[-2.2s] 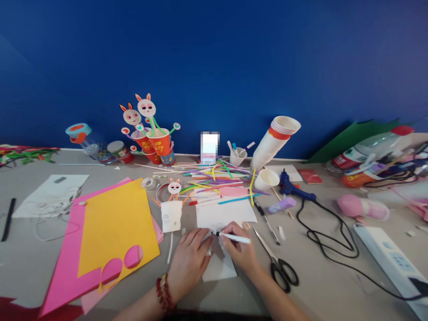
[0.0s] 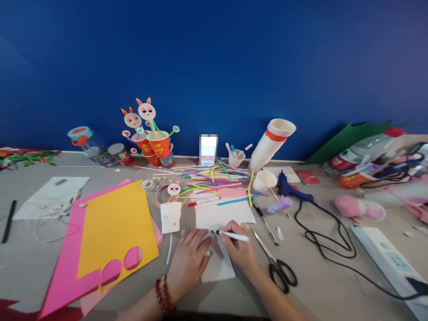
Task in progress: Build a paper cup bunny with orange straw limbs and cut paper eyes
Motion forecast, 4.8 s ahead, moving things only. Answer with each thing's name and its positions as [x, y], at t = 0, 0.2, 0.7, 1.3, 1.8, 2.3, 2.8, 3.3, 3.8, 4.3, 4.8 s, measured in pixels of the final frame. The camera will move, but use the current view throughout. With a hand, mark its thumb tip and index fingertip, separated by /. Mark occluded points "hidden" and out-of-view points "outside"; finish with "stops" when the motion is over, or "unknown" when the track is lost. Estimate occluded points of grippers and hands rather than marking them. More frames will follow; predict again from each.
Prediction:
white marker with black tip: [232, 235] [232, 236] [232, 235] [233, 236] [232, 236] [233, 235] [232, 235] [232, 235] [232, 235] [244, 232] [242, 235]
right hand: [223, 232]/[224, 239] [224, 232]/[225, 239] [224, 232]/[225, 239] [223, 232]/[224, 239] [223, 232]/[224, 239] [223, 232]/[224, 239] [223, 232]/[224, 239] [224, 232]/[225, 239] [224, 232]/[225, 239] [233, 229]/[235, 235] [232, 231]/[233, 238]

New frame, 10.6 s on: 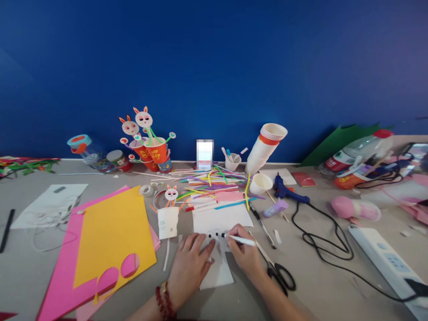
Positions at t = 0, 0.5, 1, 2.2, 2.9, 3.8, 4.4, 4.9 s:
white marker with black tip: [239, 239] [242, 239] [237, 238] [244, 253] [230, 261] [238, 293] [233, 292] [222, 287]
left hand: [209, 257]/[216, 240] [209, 256]/[216, 241] [208, 256]/[216, 240] [205, 254]/[210, 256] [206, 260]/[211, 263] outside/[204, 286] [216, 286]/[204, 282] [217, 273]/[228, 268]
right hand: [229, 236]/[231, 243] [231, 235]/[232, 242] [228, 235]/[230, 242] [233, 251]/[236, 256] [219, 263]/[221, 266] [250, 313]/[220, 288] [235, 307]/[213, 283] [221, 294]/[209, 283]

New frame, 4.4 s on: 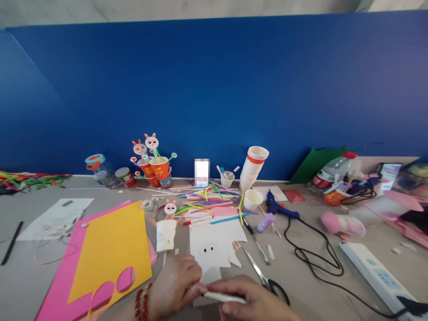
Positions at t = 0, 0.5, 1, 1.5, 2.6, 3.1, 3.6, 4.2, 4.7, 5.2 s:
white marker with black tip: [223, 297] [214, 295] [217, 309] [216, 299] [232, 256] [264, 248] [264, 250] [233, 276] [239, 280] [285, 252]
left hand: [206, 289]/[196, 291] [206, 271]/[217, 272] [209, 285]/[223, 288] [206, 264]/[218, 271] [204, 264]/[209, 252] [208, 258]/[211, 246] [208, 259]/[212, 246] [211, 270]/[213, 269] [217, 290]/[213, 292] [209, 289]/[198, 298]
right hand: [223, 308]/[204, 289] [212, 301]/[202, 292] [209, 316]/[203, 303] [215, 304]/[207, 296] [232, 254]/[224, 250] [267, 252]/[266, 252] [271, 256]/[273, 264] [244, 276]/[244, 285] [218, 271]/[221, 288] [262, 240]/[259, 251]

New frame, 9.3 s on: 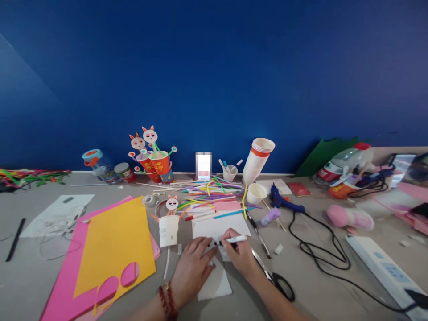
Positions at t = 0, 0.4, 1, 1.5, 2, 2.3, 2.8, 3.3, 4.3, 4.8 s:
white marker with black tip: [231, 240] [231, 239] [232, 240] [232, 239] [233, 239] [237, 238] [241, 252] [231, 266] [217, 296] [216, 302]
left hand: [208, 263]/[218, 250] [209, 263]/[217, 250] [209, 263]/[218, 250] [209, 263]/[217, 250] [209, 262]/[218, 250] [209, 262]/[217, 251] [208, 258]/[214, 255] [209, 267]/[217, 268] [211, 292]/[219, 281] [213, 292]/[224, 293]
right hand: [223, 239]/[223, 246] [223, 238]/[224, 246] [223, 238]/[223, 245] [223, 238]/[223, 245] [223, 238]/[224, 245] [226, 235]/[226, 241] [229, 249]/[229, 255] [219, 263]/[219, 271] [217, 297]/[219, 298] [215, 299]/[226, 304]

